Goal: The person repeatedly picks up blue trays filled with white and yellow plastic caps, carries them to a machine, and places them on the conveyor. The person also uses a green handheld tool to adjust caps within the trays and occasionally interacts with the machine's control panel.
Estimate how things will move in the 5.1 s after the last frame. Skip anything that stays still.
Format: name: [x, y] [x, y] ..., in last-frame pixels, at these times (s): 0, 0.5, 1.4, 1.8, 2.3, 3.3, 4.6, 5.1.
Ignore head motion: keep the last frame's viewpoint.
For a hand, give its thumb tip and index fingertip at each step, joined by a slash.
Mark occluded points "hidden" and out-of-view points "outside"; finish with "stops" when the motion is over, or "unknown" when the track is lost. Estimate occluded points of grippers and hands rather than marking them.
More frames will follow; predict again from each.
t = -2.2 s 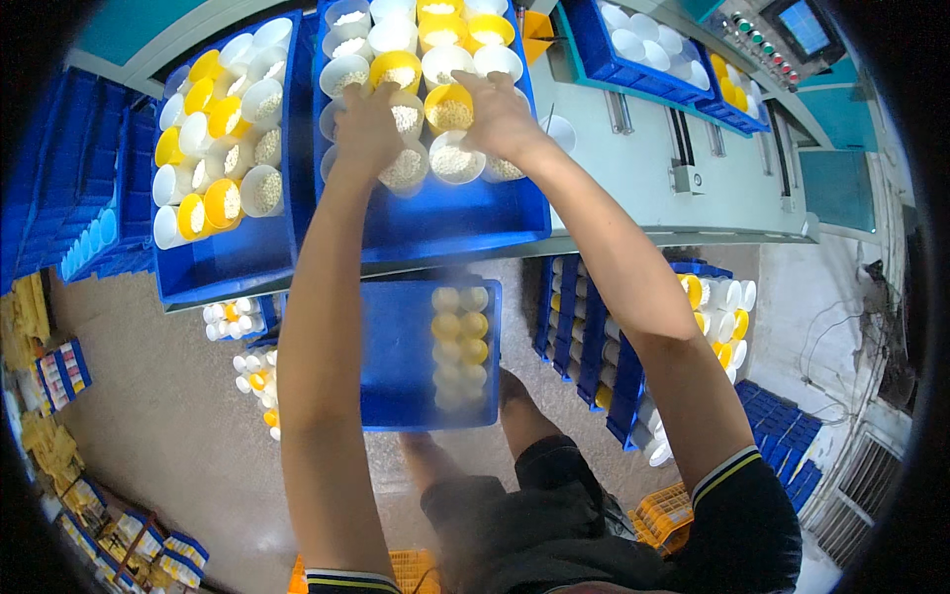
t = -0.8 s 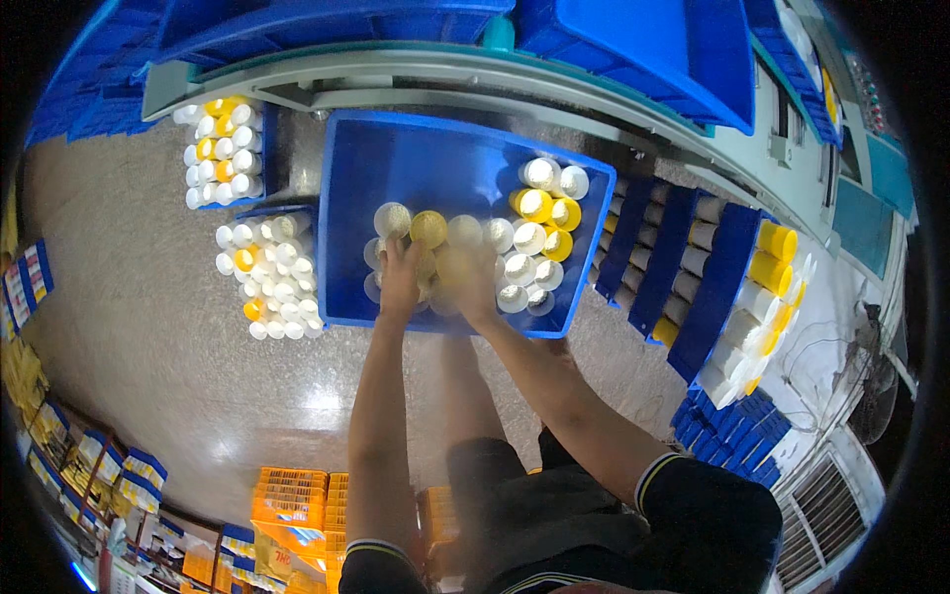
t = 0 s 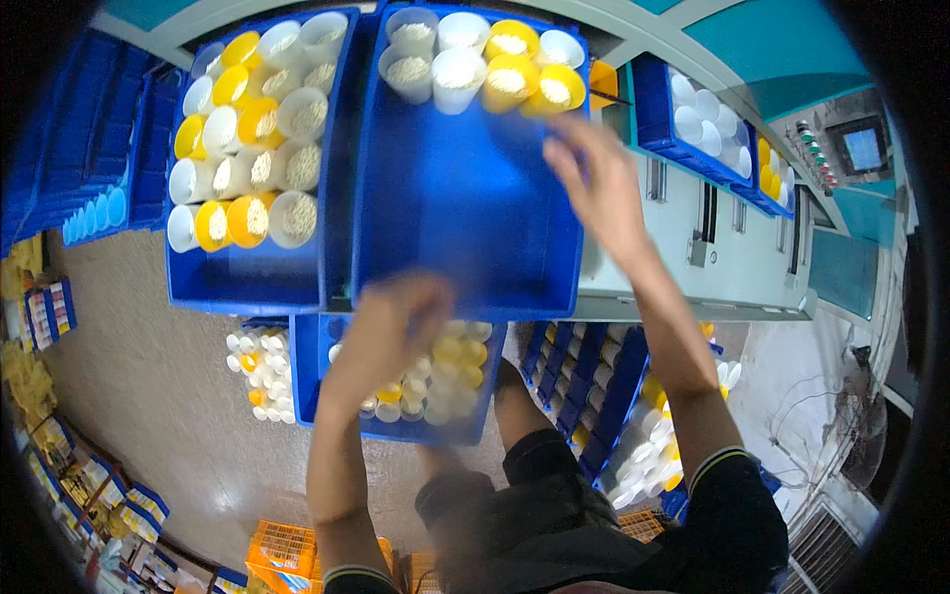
bunch of white and yellow filled cups: [482, 62] [491, 69] [371, 358] [386, 332] [384, 322] stops
small bunch of white and yellow filled cups: [202, 208] [202, 208] [202, 208] [202, 208] [202, 208] [203, 420] [312, 414] [333, 380]
small bunch of white and yellow filled cups: [278, 203] [278, 203] [278, 203] [278, 203] [278, 203] [204, 174] [380, 372] [363, 374]
left hand: [428, 311]/[435, 289] [473, 82]/[458, 68] [332, 373]/[329, 360] [364, 340]/[364, 327] [377, 347]/[378, 328] [226, 450]/[204, 438] [317, 428]/[314, 419] [338, 392]/[340, 394]
right hand: [540, 165]/[536, 140] [553, 82]/[554, 64] [423, 353]/[424, 340] [420, 336]/[418, 325] [413, 371]/[408, 353] [245, 147]/[224, 132] [366, 395]/[367, 388] [366, 411]/[360, 403]

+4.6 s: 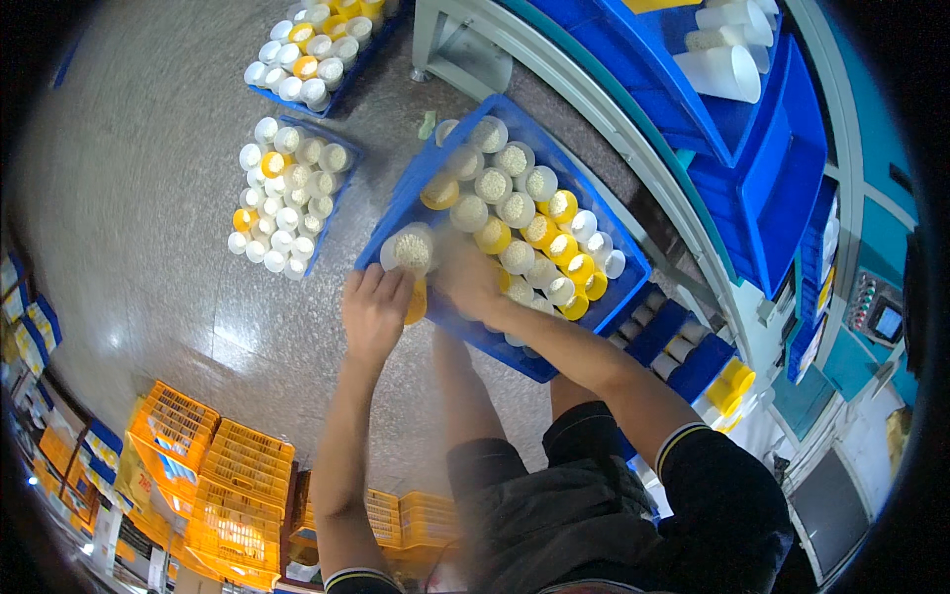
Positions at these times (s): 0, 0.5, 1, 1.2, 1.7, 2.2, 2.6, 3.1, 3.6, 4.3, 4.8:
small bunch of white and yellow filled cups: [410, 267] [402, 237] hidden hidden hidden hidden hidden hidden hidden hidden hidden
small bunch of translucent filled cups: hidden hidden [729, 75] [690, 57] [709, 176] [413, 271] [415, 234] hidden hidden hidden hidden
small bunch of white filled cups: hidden hidden [726, 1] outside [757, 67] [496, 170] [465, 163] [452, 169] stops
bunch of translucent and yellow filled cups: outside outside outside outside outside outside outside outside outside [430, 271] [425, 266]
bunch of yellow and white filled cups: outside outside outside outside outside outside outside outside [735, 4] [513, 227] [584, 209]
left hand: [401, 292]/[405, 275] [409, 255]/[406, 257] [707, 63]/[724, 53] [705, 41]/[694, 37] [678, 266]/[704, 221] [408, 306]/[411, 289] [405, 259]/[401, 258] outside [694, 7]/[724, 2] [460, 301]/[463, 288] [513, 261]/[520, 229]
right hand: [446, 275]/[446, 266] [462, 294]/[455, 281] [742, 17]/[749, 9] [693, 0]/outside [799, 127]/[804, 110] [498, 213]/[503, 202] [467, 182]/[467, 170] outside [765, 12]/outside [543, 235]/[521, 228] [594, 188]/[585, 170]

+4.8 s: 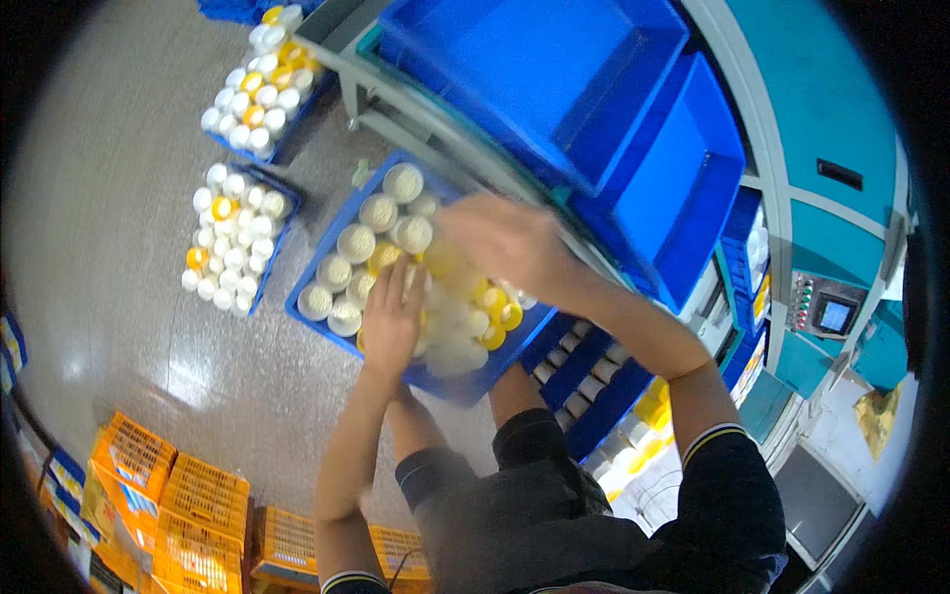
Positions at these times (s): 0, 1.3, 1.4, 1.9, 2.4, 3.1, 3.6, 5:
bunch of translucent and yellow filled cups: [344, 304] [382, 323] [382, 323] [382, 323] hidden hidden hidden hidden
blue plastic tray: [534, 74] [553, 96] [552, 102] [544, 79] [600, 107] outside outside outside
blue plastic tray: [671, 181] [671, 181] [671, 181] [671, 181] [662, 161] [306, 518] outside outside
left hand: [415, 298]/[419, 270] [505, 136]/[496, 127] [499, 132]/[497, 127] [494, 120]/[484, 118] [529, 234]/[515, 236] outside outside [469, 590]/[477, 578]
right hand: [466, 230]/[457, 216] [511, 288]/[510, 288] [483, 265]/[478, 264] [516, 267]/[520, 236] [617, 235]/[627, 220] [356, 550]/[339, 537] outside outside

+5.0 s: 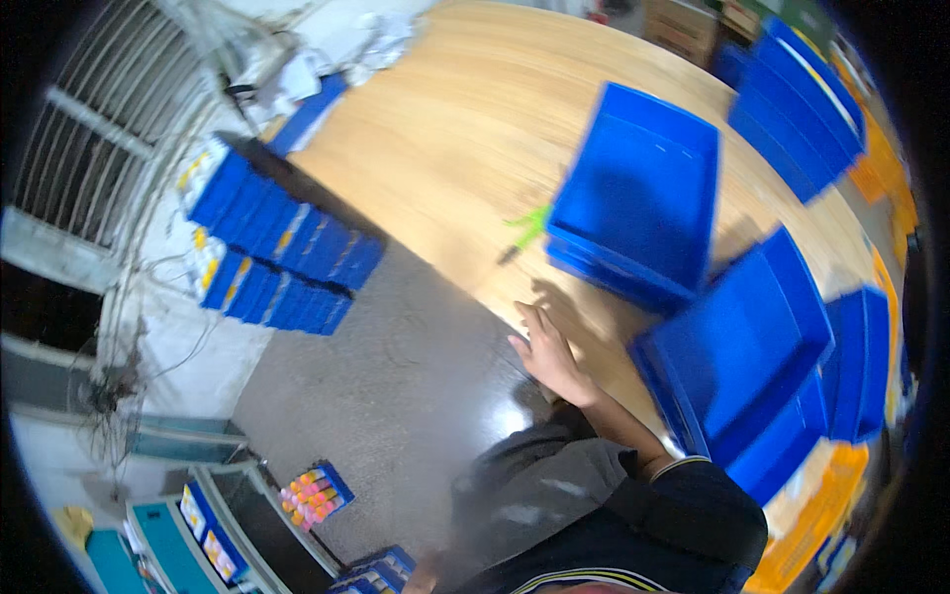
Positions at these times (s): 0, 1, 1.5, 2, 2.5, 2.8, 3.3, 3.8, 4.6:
green air blow gun: [528, 226] [368, 193] [314, 253] [280, 240] [296, 392] [283, 408] [264, 425] [284, 435] [323, 437]
blue tray of empty white and yellow cups: [212, 181] [212, 181] [256, 162] [325, 326] [397, 418] [396, 440] [398, 446] [399, 443] [407, 439]
left hand: [439, 511]/[426, 505] [225, 204]/[234, 206] [217, 195]/[226, 196] [271, 371]/[278, 371] [372, 468]/[381, 476] [387, 503]/[397, 504] [392, 518]/[400, 518] [392, 500]/[397, 507] [394, 489]/[406, 501]
right hand: [517, 339]/[525, 306] [384, 214]/[389, 201] [335, 264]/[340, 264] [306, 247]/[308, 248] [324, 383]/[321, 375] [306, 394]/[301, 383] [283, 411]/[277, 398] [309, 419]/[300, 412] [347, 418]/[342, 413]

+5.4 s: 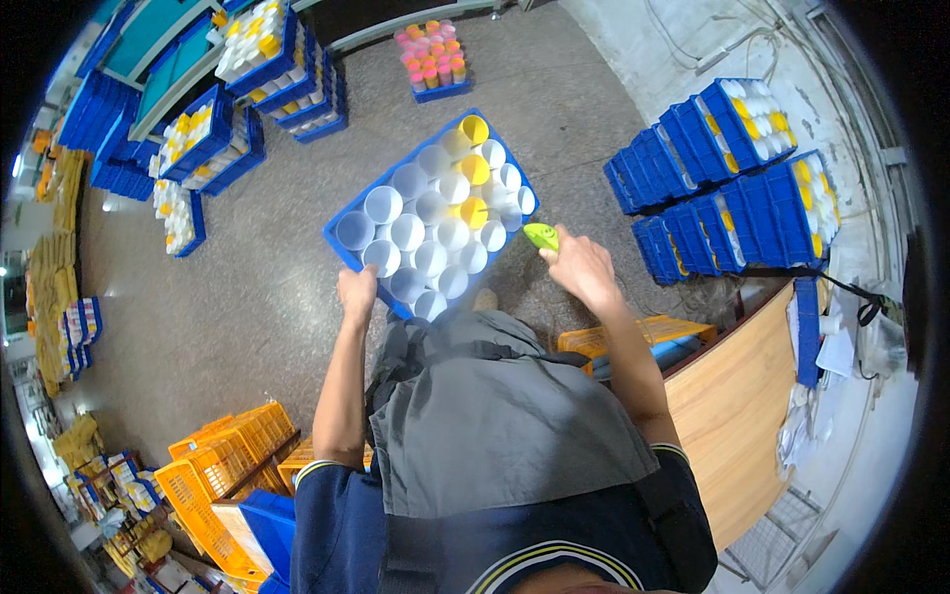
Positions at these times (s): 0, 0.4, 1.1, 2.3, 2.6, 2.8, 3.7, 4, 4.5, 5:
green air blow gun: [542, 235] [576, 206] [492, 178] [210, 122] [200, 91] [206, 94] [216, 97] [258, 109] [337, 189] [502, 217]
blue tray of empty white and yellow cups: [433, 217] [432, 220] [342, 205] [186, 184] [161, 181] [147, 164] [181, 47] [181, 47] hidden hidden
left hand: [372, 268]/[369, 274] [362, 281]/[363, 282] [303, 284]/[308, 279] [189, 238]/[190, 254] [159, 247]/[164, 251] [145, 223]/[148, 226] [210, 87]/[211, 92] [239, 169]/[237, 173] [289, 114]/[287, 119] [519, 109]/[515, 110]
right hand: [548, 253]/[560, 240] [580, 223]/[592, 215] [493, 194]/[508, 178] [212, 116]/[220, 107] [202, 91]/[207, 82] [205, 95]/[214, 85] [206, 105]/[222, 95] [247, 119]/[265, 104] [321, 180]/[333, 185] [485, 192]/[493, 210]

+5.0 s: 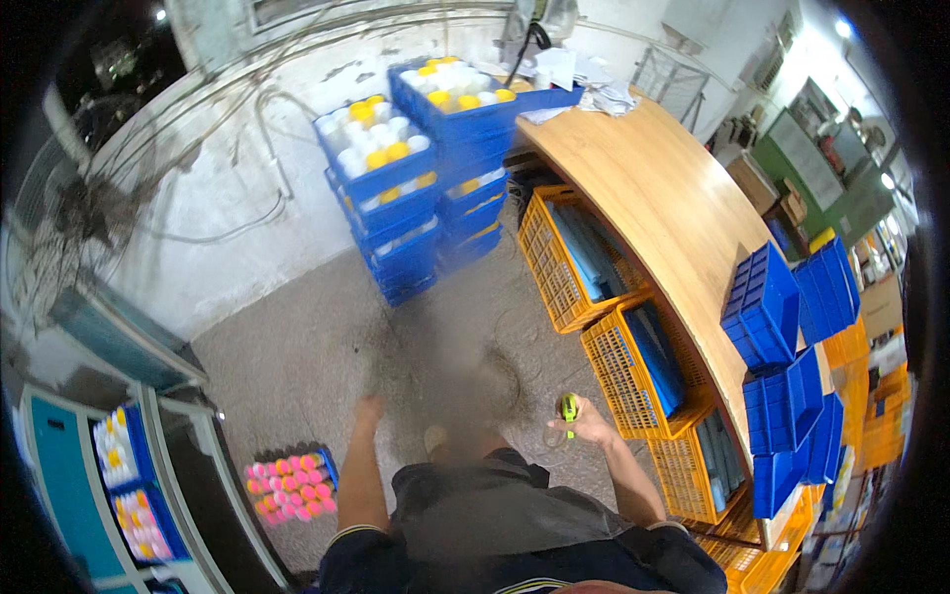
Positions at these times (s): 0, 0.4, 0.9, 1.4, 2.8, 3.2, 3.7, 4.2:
green air blow gun: [568, 408] [534, 298] [553, 295] [543, 268] [448, 298] [471, 306] [489, 347] [513, 375]
blue tray of empty white and yellow cups: [374, 141] [374, 141] [369, 144] [378, 248] [467, 399] [483, 393] [492, 407] [499, 409]
left hand: [380, 401]/[380, 406] [403, 227]/[404, 237] [369, 191]/[366, 198] [385, 347]/[379, 344] [505, 473]/[502, 477] [514, 461]/[509, 471] [512, 455]/[499, 486] [506, 452]/[498, 486]
right hand: [549, 427]/[561, 417] [524, 313]/[526, 298] [549, 303]/[554, 294] [543, 275]/[546, 262] [466, 296]/[459, 283] [488, 303]/[475, 291] [506, 338]/[488, 328] [527, 365]/[508, 359]

